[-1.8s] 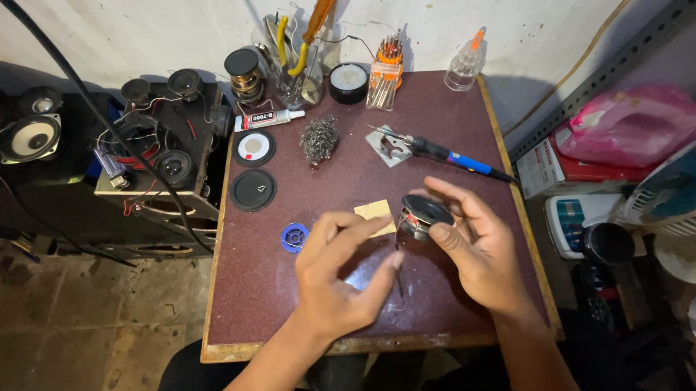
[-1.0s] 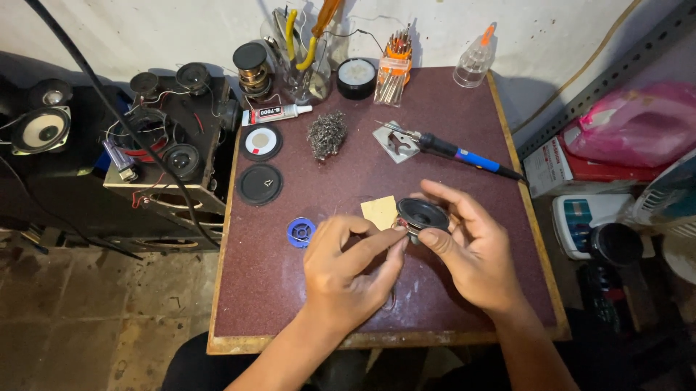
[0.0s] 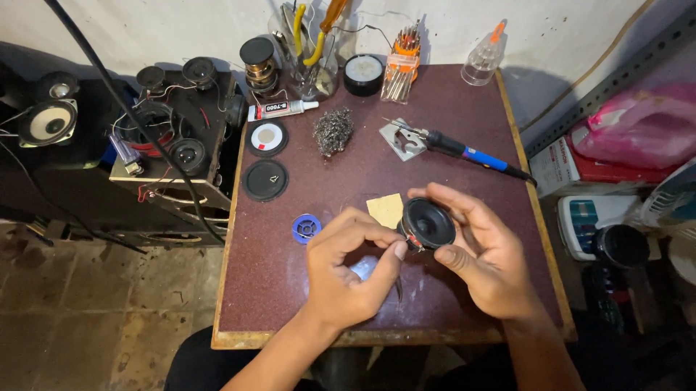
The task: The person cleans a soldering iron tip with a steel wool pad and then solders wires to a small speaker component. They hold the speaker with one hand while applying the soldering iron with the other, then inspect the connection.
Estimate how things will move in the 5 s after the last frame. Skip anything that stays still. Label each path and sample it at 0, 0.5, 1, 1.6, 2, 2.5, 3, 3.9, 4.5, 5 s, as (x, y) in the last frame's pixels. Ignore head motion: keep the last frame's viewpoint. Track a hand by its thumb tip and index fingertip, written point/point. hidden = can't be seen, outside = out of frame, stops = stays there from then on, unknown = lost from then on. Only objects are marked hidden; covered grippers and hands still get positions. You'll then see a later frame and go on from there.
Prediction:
small round black speaker with lead wires: (426, 224) (428, 225) (425, 223) (417, 224) (412, 225) (412, 223) (409, 227) (408, 236) (418, 234) (424, 237)
left hand: (402, 242)/(401, 247) (404, 241)/(402, 240) (399, 240)/(399, 238) (394, 237)/(394, 241) (392, 232)/(392, 233) (393, 231)/(393, 230) (390, 233)/(394, 234) (395, 237)/(397, 235) (397, 233)/(401, 209) (412, 274)/(436, 216)
right hand: (437, 252)/(432, 190) (439, 254)/(434, 191) (433, 254)/(431, 193) (423, 254)/(426, 194) (420, 253)/(423, 195) (420, 250)/(419, 194) (419, 254)/(414, 202) (415, 261)/(413, 207) (411, 261)/(427, 214) (417, 257)/(432, 217)

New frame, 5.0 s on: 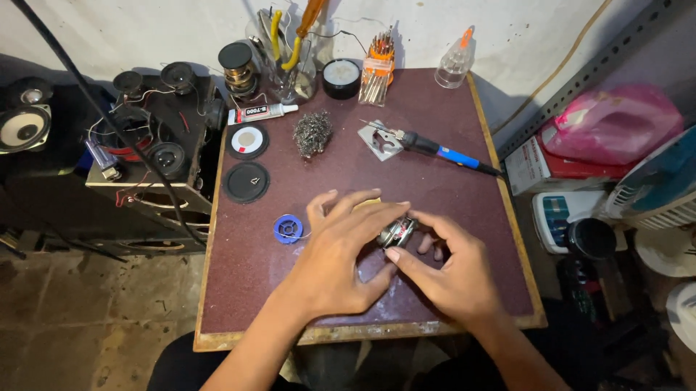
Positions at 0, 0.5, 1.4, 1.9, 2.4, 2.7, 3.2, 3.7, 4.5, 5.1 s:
small round black speaker with lead wires: (398, 232) (397, 240) (391, 235) (388, 211) (388, 209) (389, 206) (388, 207) (379, 217) stops
blue and black soldering iron: (436, 150) (436, 150) (436, 150) (436, 150) (436, 150) (436, 148) (436, 147) (438, 147) (439, 144) (433, 133)
left hand: (388, 268)/(408, 211) (398, 274)/(405, 214) (389, 272)/(392, 208) (393, 247)/(389, 172) (393, 248)/(388, 176) (398, 239)/(389, 174) (387, 238)/(388, 154) (372, 253)/(384, 162) (380, 259)/(379, 167) (399, 180)/(374, 145)
right hand: (394, 252)/(407, 213) (426, 246)/(429, 207) (446, 173)/(455, 154) (448, 177)/(457, 160) (440, 165)/(453, 134) (443, 160)/(446, 140) (439, 157)/(441, 140) (437, 158)/(440, 140) (429, 154)/(435, 138) (419, 140)/(426, 119)

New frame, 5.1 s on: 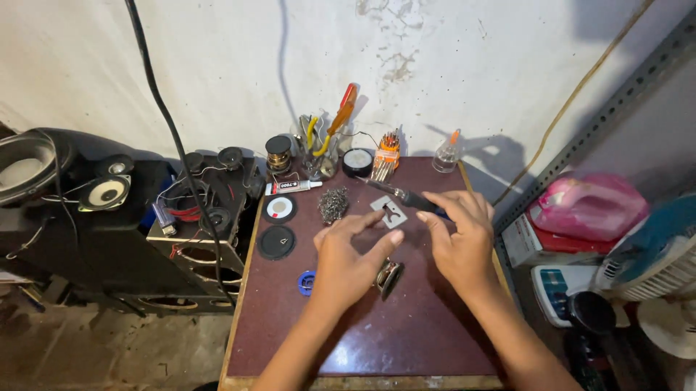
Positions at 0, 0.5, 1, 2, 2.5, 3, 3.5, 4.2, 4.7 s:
blue and black soldering iron: (428, 206) (439, 211) (445, 232) (435, 229) (436, 228) (440, 220) (434, 225) stops
left hand: (403, 240)/(384, 214) (433, 215)/(422, 214) (379, 257)/(382, 248) (375, 259)/(381, 255) stops
right hand: (418, 212)/(423, 197) (428, 212)/(428, 194) (442, 240)/(437, 223) (437, 234)/(427, 225) (438, 231)/(427, 223) (442, 223)/(429, 217) (439, 229)/(424, 225) (434, 228)/(418, 223) (436, 227)/(419, 224)

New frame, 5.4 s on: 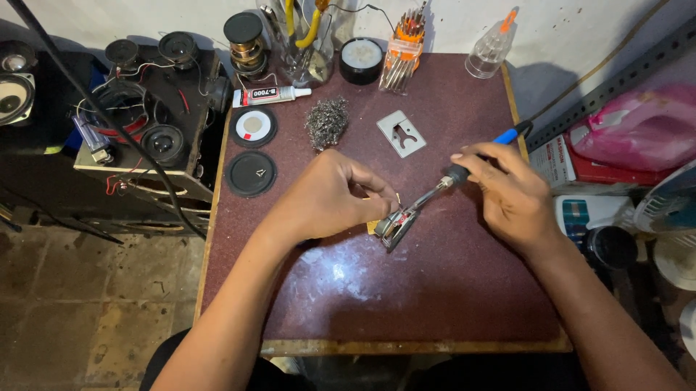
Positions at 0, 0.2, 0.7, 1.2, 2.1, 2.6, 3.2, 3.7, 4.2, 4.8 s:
blue and black soldering iron: (471, 162) (476, 159) (491, 153) (496, 150) (479, 147) (467, 141) (463, 144) (461, 144) (474, 152) (474, 152)
left hand: (385, 211)/(395, 201) (385, 212)/(394, 202) (383, 210)/(394, 203) (386, 211)/(393, 201) (386, 214)/(392, 203) (387, 211)/(394, 204) (389, 208)/(396, 201) (389, 210)/(396, 201) (398, 216)/(400, 199) (390, 204)/(395, 184)
right hand: (475, 164)/(451, 158) (480, 162)/(461, 154) (493, 152)/(476, 142) (503, 151)/(479, 138) (476, 153)/(476, 139) (456, 143)/(461, 128) (455, 149)/(456, 135) (450, 150)/(454, 132) (424, 214)/(436, 176) (384, 247)/(413, 186)

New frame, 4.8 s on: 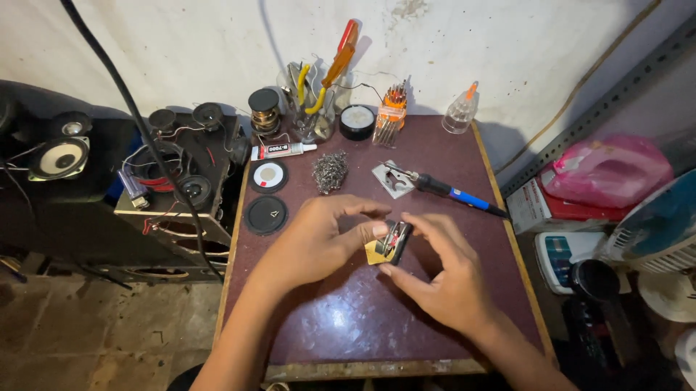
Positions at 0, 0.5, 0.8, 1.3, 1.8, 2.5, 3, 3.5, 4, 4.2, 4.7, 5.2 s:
small round black speaker with lead wires: (395, 242) (413, 241) (420, 239) (422, 239) (423, 239) (418, 242) (432, 239) (438, 243) (424, 240) (423, 238) (434, 229) (444, 225)
left hand: (387, 228)/(390, 214) (391, 231)/(396, 198) (409, 252)/(412, 204) (405, 251)/(413, 213) (402, 251)/(410, 213) (411, 248)/(415, 217) (425, 274)/(432, 241) (441, 278)/(441, 251) (436, 263)/(424, 228) (409, 230)/(416, 212) (393, 246)/(396, 252) (384, 249)/(396, 241)
right hand: (383, 268)/(404, 216) (406, 271)/(423, 212) (412, 271)/(428, 213) (414, 269)/(432, 212) (416, 269)/(434, 211) (412, 270)/(429, 217) (432, 250)/(439, 227) (444, 255)/(453, 241) (424, 257)/(435, 217) (421, 266)/(434, 210) (436, 261)/(441, 201) (443, 250)/(449, 194)

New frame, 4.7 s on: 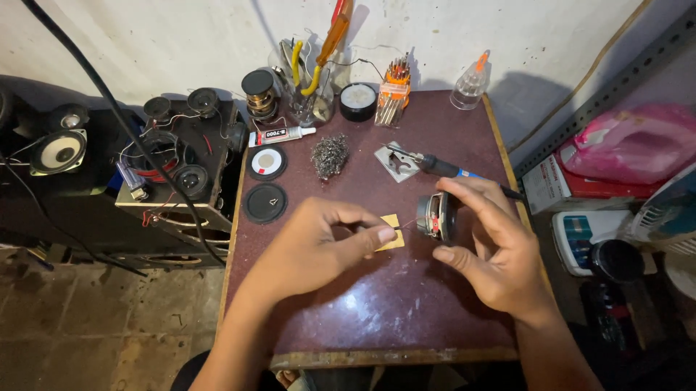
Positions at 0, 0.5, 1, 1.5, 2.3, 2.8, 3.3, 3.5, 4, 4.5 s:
small round black speaker with lead wires: (436, 216) (447, 211) (460, 198) (480, 189) (483, 214) (462, 214) (436, 226) (436, 227) (439, 244) (433, 261)
left hand: (391, 235)/(395, 242) (381, 239)/(394, 230) (336, 196)/(357, 196) (327, 292)/(324, 274) (448, 312)/(435, 331) (404, 298)/(388, 324) (415, 279)/(406, 283) (410, 289)/(389, 291) (414, 325)/(413, 311) (417, 376)/(419, 375)
right hand: (439, 251)/(445, 185) (446, 239)/(453, 177) (454, 222)/(467, 168) (489, 224)/(499, 157) (511, 239)/(488, 163) (470, 247)/(465, 172) (444, 253)/(431, 190) (441, 251)/(427, 194) (448, 265)/(419, 213) (453, 278)/(408, 239)

